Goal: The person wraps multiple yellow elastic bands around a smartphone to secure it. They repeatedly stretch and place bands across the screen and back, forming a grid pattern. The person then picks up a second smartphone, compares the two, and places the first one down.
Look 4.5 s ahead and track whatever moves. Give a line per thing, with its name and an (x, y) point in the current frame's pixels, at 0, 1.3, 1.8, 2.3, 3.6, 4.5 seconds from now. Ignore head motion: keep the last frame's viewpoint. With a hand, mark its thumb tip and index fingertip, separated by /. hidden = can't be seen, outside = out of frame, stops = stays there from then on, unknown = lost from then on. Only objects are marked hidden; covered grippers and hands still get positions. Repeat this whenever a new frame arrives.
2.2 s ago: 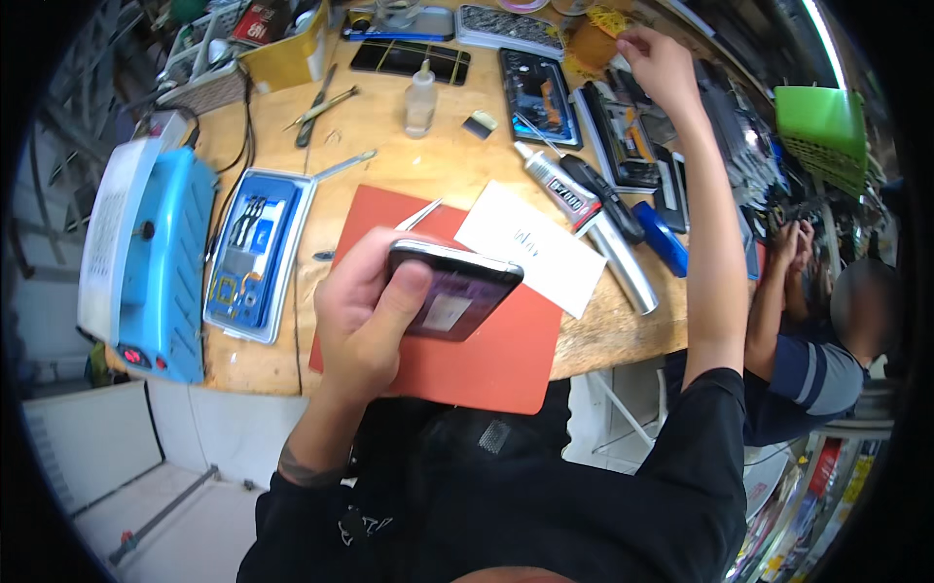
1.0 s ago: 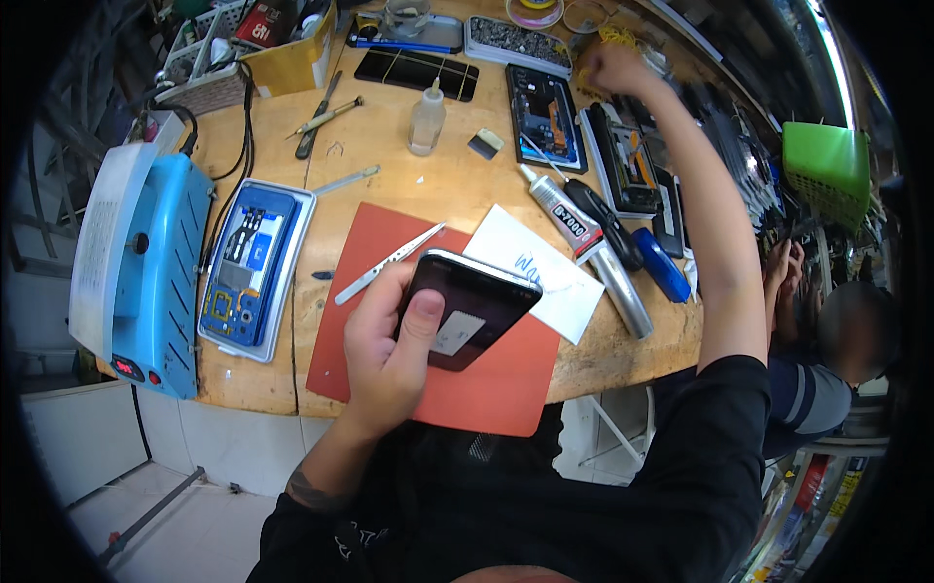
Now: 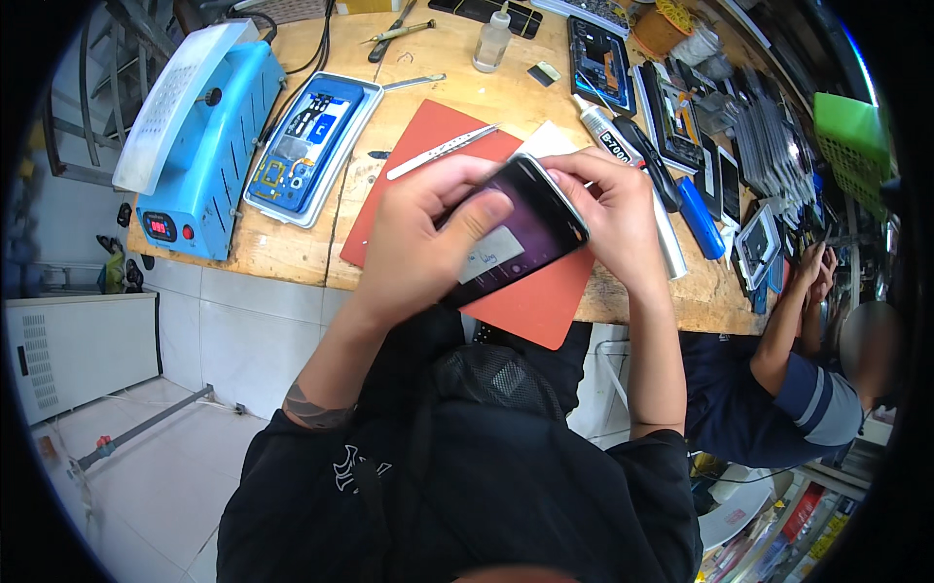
smartphone with white label: (504, 233) (500, 239) (473, 243) (486, 252) (518, 258) (567, 286)
yellow rubber band: hidden (546, 199) (542, 252) (537, 269) (550, 245) (558, 297)
left hand: (506, 201)/(508, 175) (512, 203)/(505, 172) (471, 171)/(482, 163) (475, 177)/(494, 180) (525, 197)/(527, 187) (553, 301)/(564, 276)
right hand: (551, 177)/(547, 162) (580, 225)/(584, 217) (611, 409)/(651, 361) (589, 409)/(637, 389) (542, 293)/(567, 280) (597, 208)/(603, 200)

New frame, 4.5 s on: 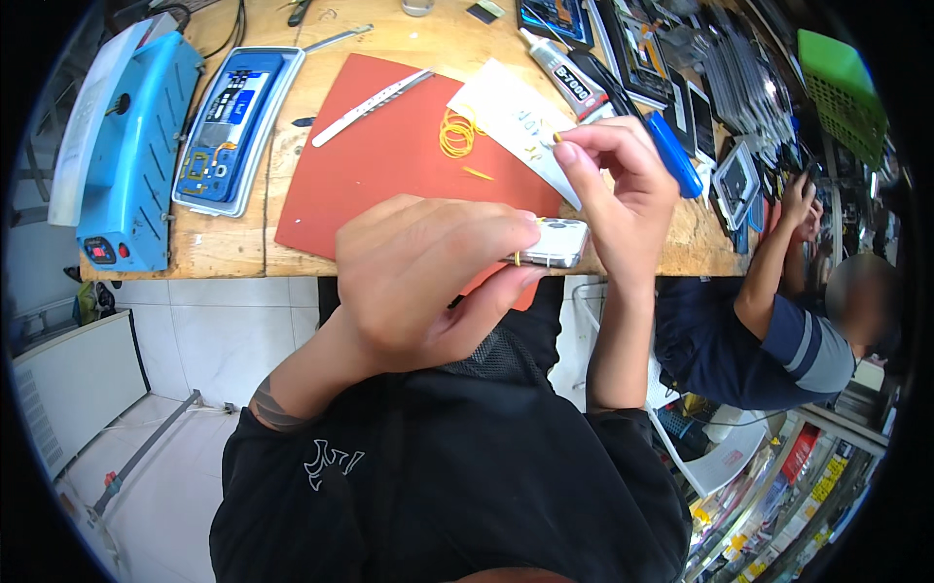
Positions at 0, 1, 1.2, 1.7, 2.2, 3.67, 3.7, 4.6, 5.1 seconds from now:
smartphone with white label: (525, 243) (482, 226) (455, 219) (453, 229) (460, 234) (465, 235) (467, 235) (462, 318) (490, 226)
yellow rubber band: (517, 258) (513, 241) (480, 223) (475, 217) (489, 220) (499, 231) (500, 231) (496, 322) (522, 217)
yellow rubber band: (558, 138) (555, 226) (551, 238) (534, 245) (536, 252) (534, 248) (536, 248) (525, 317) (539, 196)
left hand: (512, 262)/(521, 232) (494, 197)/(492, 147) (434, 130)/(449, 118) (441, 134)/(466, 131) (467, 136)/(481, 138) (491, 157)/(497, 154) (490, 155)/(498, 153) (536, 278)/(528, 269) (514, 150)/(514, 143)
right hand: (556, 149)/(562, 139) (600, 313)/(606, 277) (623, 389)/(624, 333) (596, 341)/(625, 326) (583, 371)/(614, 351) (509, 330)/(566, 327) (517, 335)/(570, 335) (579, 218)/(552, 253) (555, 226)/(563, 184)

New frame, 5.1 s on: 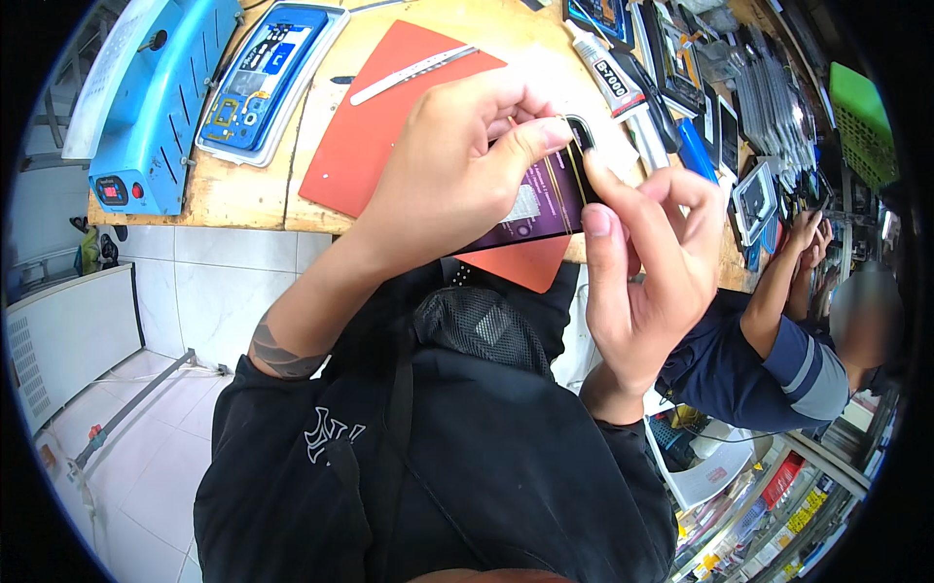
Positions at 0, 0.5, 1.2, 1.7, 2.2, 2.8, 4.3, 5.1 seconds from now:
smartphone with white label: (525, 201) (549, 158) (461, 142) (493, 200) (499, 204) (546, 83) (543, 95) (562, 92)
yellow rubber band: (558, 197) (567, 161) (459, 96) (488, 174) (514, 174) (570, 35) (569, 41) (587, 46)
yellow rubber band: (578, 178) (586, 145) (457, 69) (502, 149) (529, 149) (579, 19) (578, 28) (599, 28)
left hand: (557, 130)/(557, 124) (541, 82)/(540, 86) (461, 33)/(527, 54) (530, 112)/(567, 144) (545, 102)/(577, 138) outside outside/(530, 3) (537, 17)/(544, 6)
right hand: (590, 209)/(604, 168) (602, 215)/(645, 234) (504, 197)/(531, 134) (571, 142)/(556, 100) (585, 134)/(581, 90) (525, 149)/(542, 93) (501, 156)/(537, 103) (525, 142)/(553, 100)

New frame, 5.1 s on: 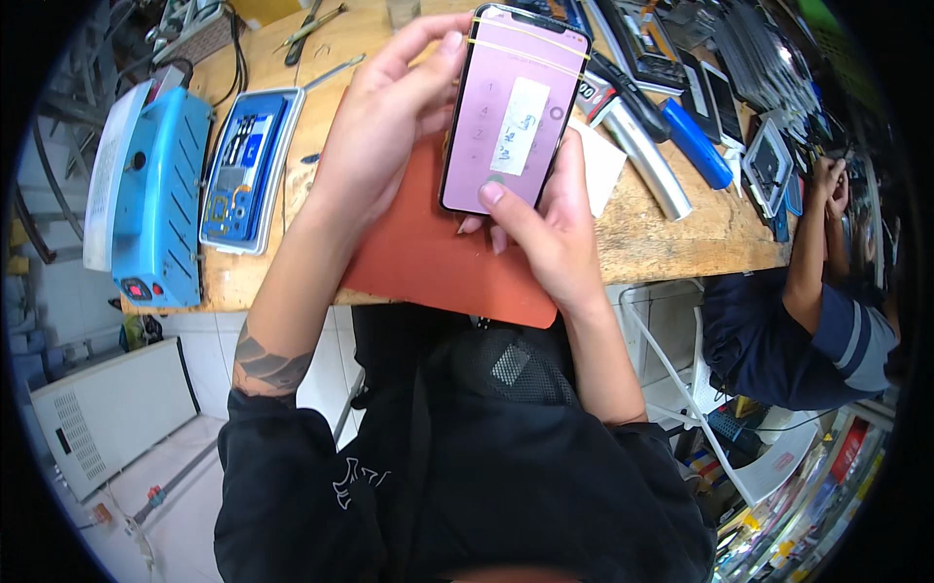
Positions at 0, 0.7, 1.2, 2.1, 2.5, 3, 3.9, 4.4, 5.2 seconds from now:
smartphone with white label: (514, 117) (407, 142) (452, 202) (421, 200) (410, 204) (488, 356) (422, 200) (420, 189) (445, 236)
yellow rubber band: (525, 58) (414, 100) (472, 159) (452, 158) (432, 158) (559, 371) (439, 177) (463, 168) (492, 221)
yellow rubber band: (531, 35) (422, 79) (488, 132) (470, 139) (450, 135) (577, 377) (457, 161) (488, 157) (519, 209)
yellow rubber band: hidden (467, 222) (469, 205) (474, 155) (457, 242) (523, 266) (422, 214) (409, 181) (449, 241)
left hand: (460, 48)/(473, 30) (381, 134)/(376, 105) (418, 170)/(435, 132) (402, 163)/(399, 152) (384, 156)/(391, 151) (490, 334)/(491, 304) (385, 139)/(401, 129) (422, 193)/(401, 170) (416, 221)/(408, 156)
right hand: (487, 181)/(512, 126) (475, 223)/(481, 208) (498, 151)/(498, 135) (732, 184)/(691, 244) (535, 238)/(589, 271) (486, 192)/(538, 196) (509, 208)/(510, 183) (488, 181)/(488, 164) (492, 163)/(489, 154)

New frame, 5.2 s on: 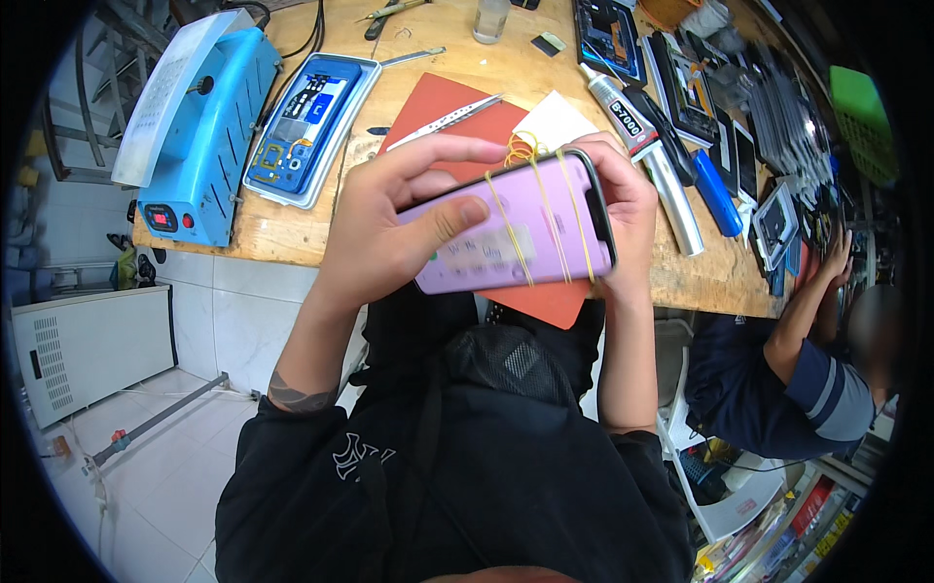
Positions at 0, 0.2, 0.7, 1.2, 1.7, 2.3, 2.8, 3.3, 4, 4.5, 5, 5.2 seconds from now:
smartphone with white label: (508, 226) (534, 284) (478, 250) (511, 351) (498, 267) (439, 192) (499, 148) (515, 208) (472, 176) (520, 364) (511, 180) (539, 158)
yellow rubber band: (552, 222) (584, 284) (528, 246) (561, 355) (554, 270) (500, 173) (448, 201) (446, 258) (405, 237) (450, 346) (444, 240) (490, 223)
yellow rubber band: (576, 216) (610, 284) (554, 242) (586, 363) (576, 271) (521, 172) (438, 211) (430, 264) (391, 248) (435, 340) (427, 251) (480, 235)
yellow rubber band: (511, 230) (544, 284) (487, 251) (515, 348) (516, 271) (463, 181) (470, 187) (471, 250) (432, 219) (478, 361) (473, 219) (509, 201)
yellow rubber band: hidden (514, 202) (552, 193) (551, 261) (552, 191) (434, 189) (487, 176) (494, 242) (456, 208) (502, 372) (496, 204) (527, 183)
yellow rubber band: hidden hidden hidden hidden hidden hidden hidden hidden (514, 263) (554, 254) (523, 202) (539, 168)
left hand: (487, 207)/(488, 149) (537, 257)/(513, 195) (477, 218)/(460, 203) (511, 308)/(502, 280) (502, 235)/(501, 223) (405, 205)/(431, 98) (481, 141)/(470, 98) (497, 175)/(498, 141) (447, 140)/(447, 130) (537, 348)/(547, 327) (490, 140)/(492, 111) (503, 133)/(500, 114)
right hand: (552, 173)/(550, 165) (527, 197)/(531, 189) (774, 217)/(721, 265) (565, 218)/(600, 229) (584, 173)/(644, 207) (532, 214)/(534, 198) (588, 168)/(591, 169) (524, 164)/(521, 137) (535, 340)/(591, 337) (554, 195)/(600, 220) (532, 252)/(551, 232) (559, 199)/(569, 182)

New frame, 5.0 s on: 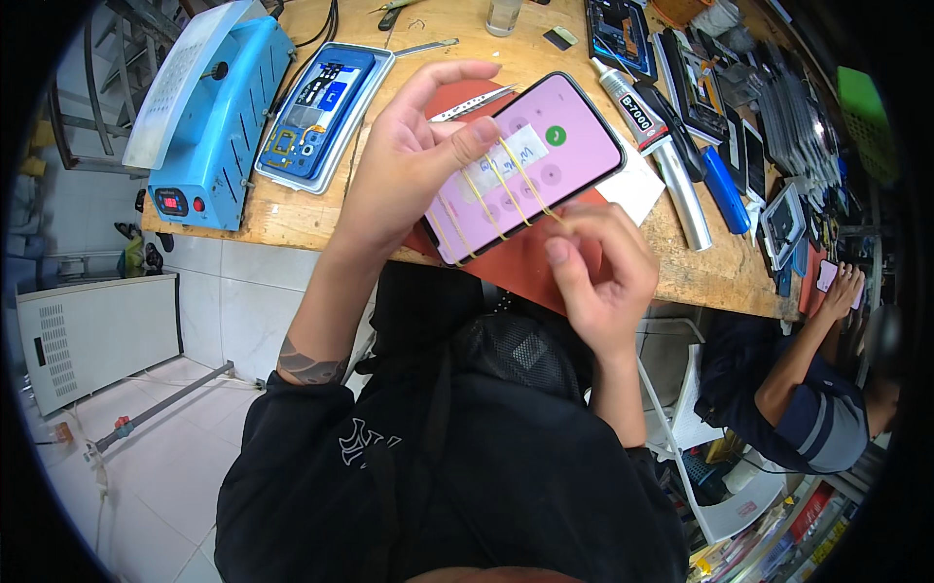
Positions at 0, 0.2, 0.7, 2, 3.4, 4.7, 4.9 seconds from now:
smartphone with white label: (522, 168) (550, 147) (521, 147) (516, 148) (525, 224) (504, 336) (512, 243)
yellow rubber band: (455, 226) (501, 210) (489, 202) (490, 203) (459, 253) (423, 304) (458, 263)
yellow rubber band: (438, 236) (491, 222) (485, 212) (487, 213) (442, 256) (410, 297) (441, 265)
yellow rubber band: (485, 206) (520, 189) (499, 186) (501, 185) (482, 248) (449, 319) (484, 261)
yellow rubber band: (508, 191) (538, 172) (507, 174) (508, 173) (496, 248) (464, 328) (499, 257)
yellow rubber band: (534, 189) (550, 157) (514, 158) (512, 163) (510, 245) (478, 335) (515, 254)
yellow rubber band: hidden hidden hidden hidden (541, 144) (578, 237) hidden
left hand: (503, 128)/(504, 101) (515, 121)/(513, 103) (474, 148)/(476, 135) (461, 146)/(467, 128) (559, 190)/(553, 136) (552, 304)/(542, 283) (555, 198)/(554, 190)
right hand: (542, 239)/(561, 221) (570, 188)/(580, 173) (548, 190)/(549, 174) (553, 178)/(555, 164) (568, 150)/(568, 145) (580, 196)/(625, 211) (546, 235)/(605, 255)

